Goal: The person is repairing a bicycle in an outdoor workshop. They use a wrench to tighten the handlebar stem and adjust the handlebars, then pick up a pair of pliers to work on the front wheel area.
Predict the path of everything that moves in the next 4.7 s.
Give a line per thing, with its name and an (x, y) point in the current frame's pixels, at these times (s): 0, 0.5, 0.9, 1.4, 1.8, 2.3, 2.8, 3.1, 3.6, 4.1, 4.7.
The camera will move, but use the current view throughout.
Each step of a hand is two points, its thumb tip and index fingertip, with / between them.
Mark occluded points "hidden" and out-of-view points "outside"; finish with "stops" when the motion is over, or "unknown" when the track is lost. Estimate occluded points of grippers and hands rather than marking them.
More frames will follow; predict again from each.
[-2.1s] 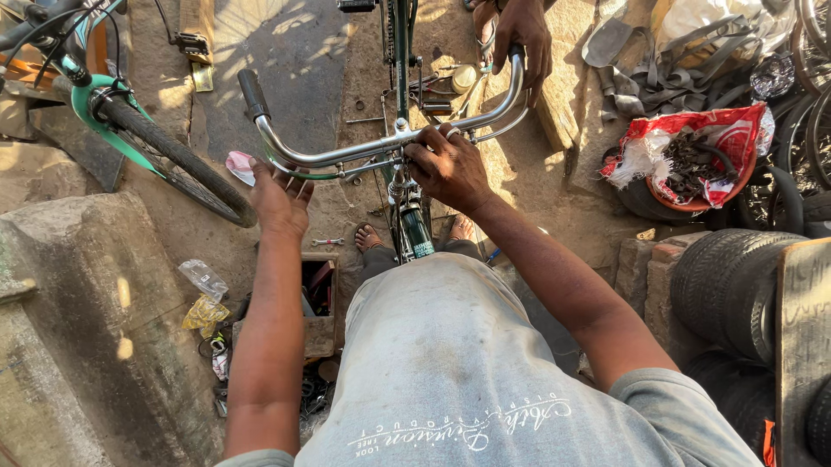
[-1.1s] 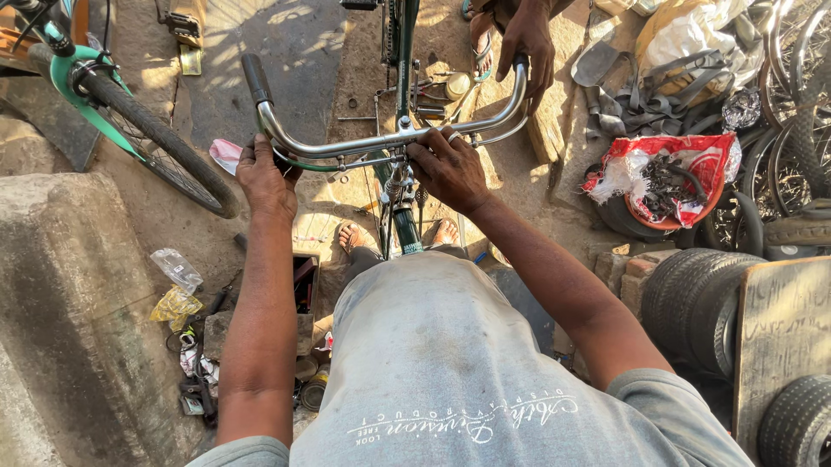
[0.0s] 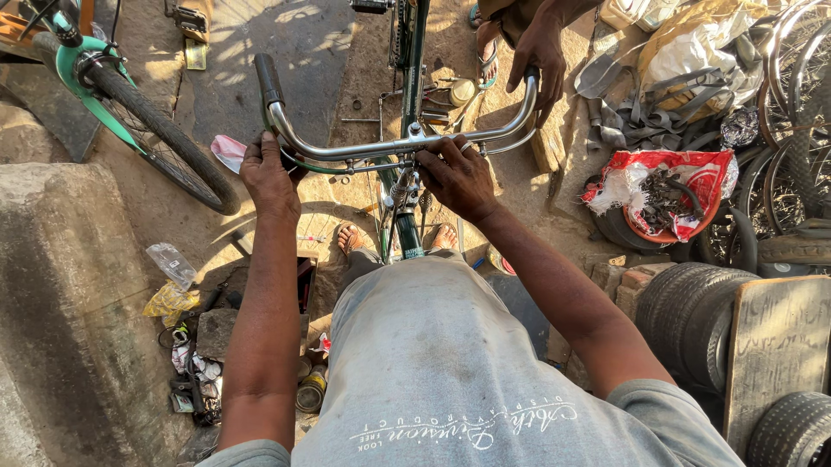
left hand: (269, 133)/(278, 136) (268, 132)/(279, 135) (270, 131)/(278, 133) (269, 131)/(280, 133) (271, 132)/(280, 134) (270, 137)/(281, 139) (276, 146)/(293, 151) (277, 142)/(292, 147) (286, 143)/(293, 148) (285, 143)/(292, 149) (284, 133)/(289, 139)
right hand: (418, 170)/(418, 157) (419, 168)/(421, 155) (417, 166)/(420, 153) (420, 170)/(419, 155) (422, 170)/(420, 155) (428, 165)/(430, 142) (476, 91)/(476, 81) (433, 179)/(436, 168) (432, 176)/(437, 167) (426, 179)/(431, 171) (427, 173)/(433, 156)

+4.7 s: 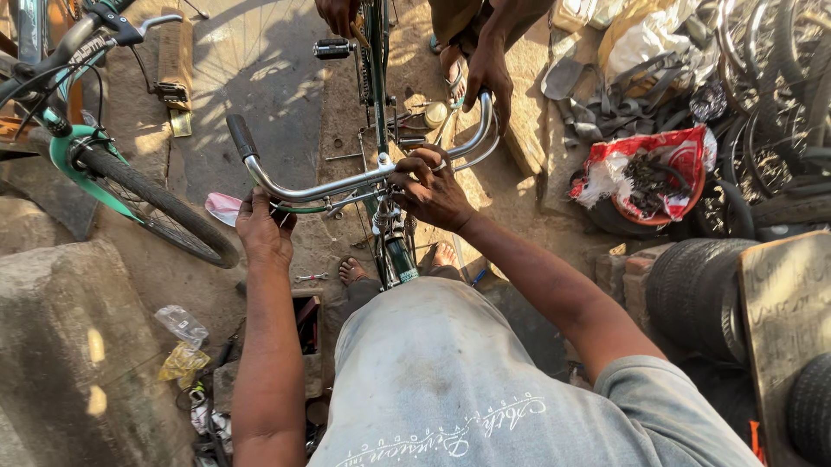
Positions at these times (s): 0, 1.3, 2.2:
left hand: (257, 187)/(263, 191) (264, 186)/(266, 190) (415, 204)/(380, 171)
right hand: (393, 198)/(395, 182) (394, 194)/(390, 182) (484, 251)/(491, 240)

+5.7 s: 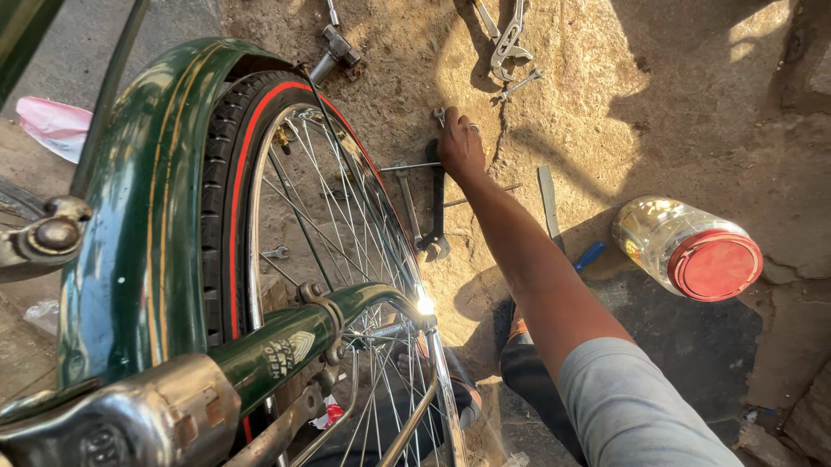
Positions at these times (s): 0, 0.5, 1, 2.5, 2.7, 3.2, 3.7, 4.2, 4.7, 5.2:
small steel wrench: (440, 118) (479, 136) (538, 163) outside outside hidden hidden hidden hidden hidden
right hand: (447, 131)/(448, 116) (444, 117)/(450, 106) (559, 164)/(551, 157) unknown

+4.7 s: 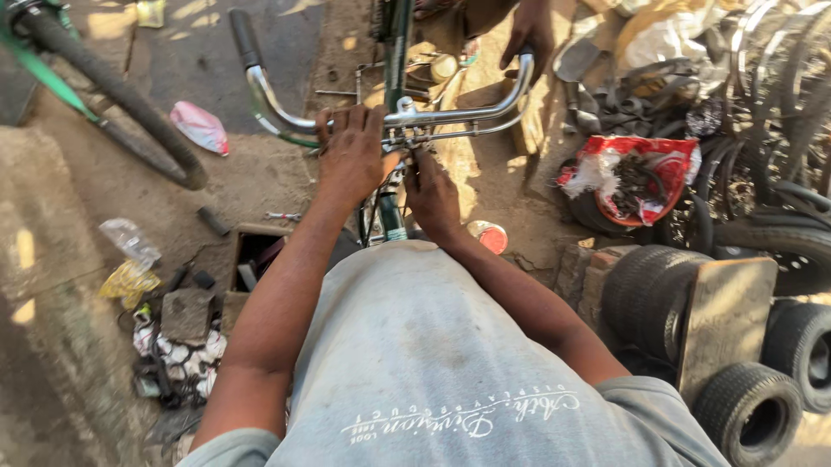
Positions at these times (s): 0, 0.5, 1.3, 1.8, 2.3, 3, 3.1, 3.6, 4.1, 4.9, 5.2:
right hand: (402, 171)/(408, 156) (409, 175)/(415, 169) (401, 163)/(407, 162) (407, 171)/(411, 169) (403, 170)/(409, 165) (407, 156)/(403, 165) (407, 155)/(404, 166) (412, 152)/(405, 173) (421, 165)/(417, 184) (410, 157)/(406, 171) (413, 153)/(405, 169)

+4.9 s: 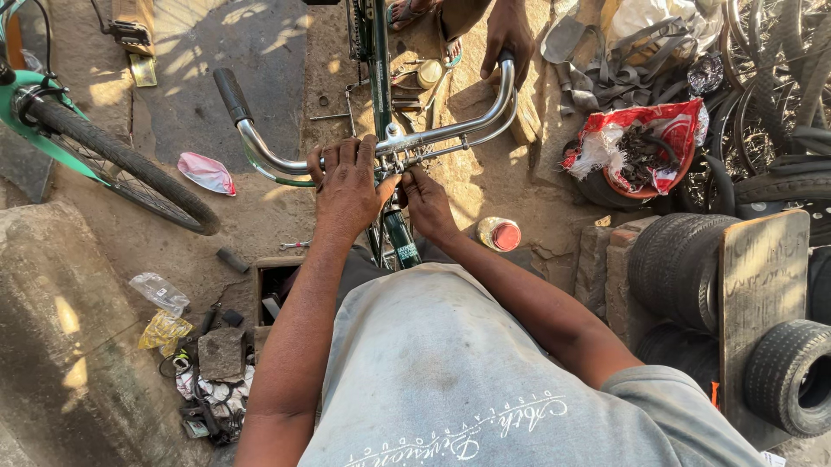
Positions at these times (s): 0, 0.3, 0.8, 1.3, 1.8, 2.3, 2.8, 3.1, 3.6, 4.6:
dark green bicycle with chrome handlebars: (393, 141) (397, 138) (397, 145) (399, 145) (400, 142) (400, 142) (400, 141) (400, 139) (399, 132) (390, 116)
left hand: (398, 180)/(371, 138) (400, 179)/(371, 134) (391, 179)/(372, 135) (402, 184)/(376, 138) (401, 182)/(379, 137) (402, 179)/(380, 136) (403, 179)/(378, 137) (402, 177)/(377, 135) (400, 168)/(374, 124) (395, 119)/(381, 86)
right hand: (404, 174)/(402, 189) (406, 170)/(401, 187) (403, 174)/(405, 186) (413, 179)/(411, 188) (419, 178)/(412, 193) (416, 172)/(406, 190) (413, 170)/(400, 187) (412, 166)/(401, 184) (412, 176)/(408, 192) (414, 172)/(415, 166)

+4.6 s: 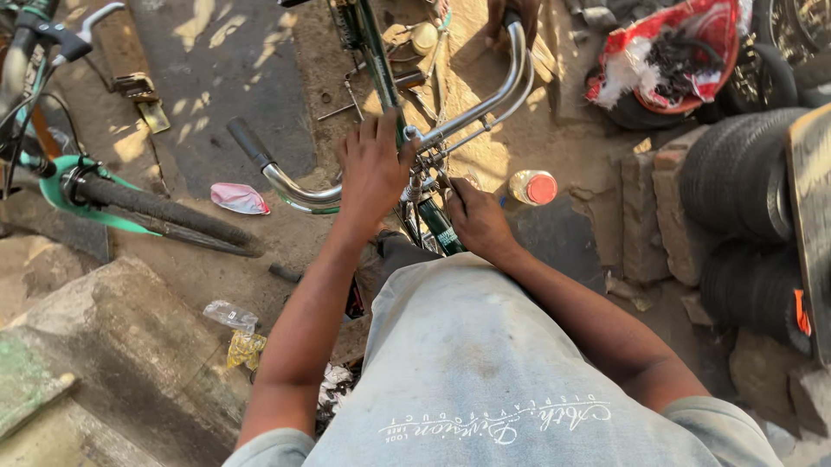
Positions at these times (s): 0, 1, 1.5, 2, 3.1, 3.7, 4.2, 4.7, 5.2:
dark green bicycle with chrome handlebars: (413, 143) (430, 155) (419, 177) (410, 169) (392, 139) (399, 139) (400, 134) (391, 139) (391, 138)
small steel wrench: (444, 184) (438, 166) hidden hidden (406, 167) (412, 164) (418, 161) (410, 170) (409, 170)
left hand: (419, 145)/(397, 115) (504, 92)/(526, 61) (517, 94)/(512, 81) (499, 87)/(502, 70) (238, 130)/(226, 143) (238, 122)/(233, 129) (242, 124)/(216, 133) (195, 140)/(243, 137) (202, 143)/(235, 152)
right hand: (449, 193)/(447, 184) (433, 183)/(443, 176) (429, 184)/(438, 175) (430, 173)/(439, 156) (405, 181)/(410, 174) (417, 166)/(410, 189) (416, 158)/(418, 182) (412, 174)/(405, 185) (411, 173)/(398, 180)

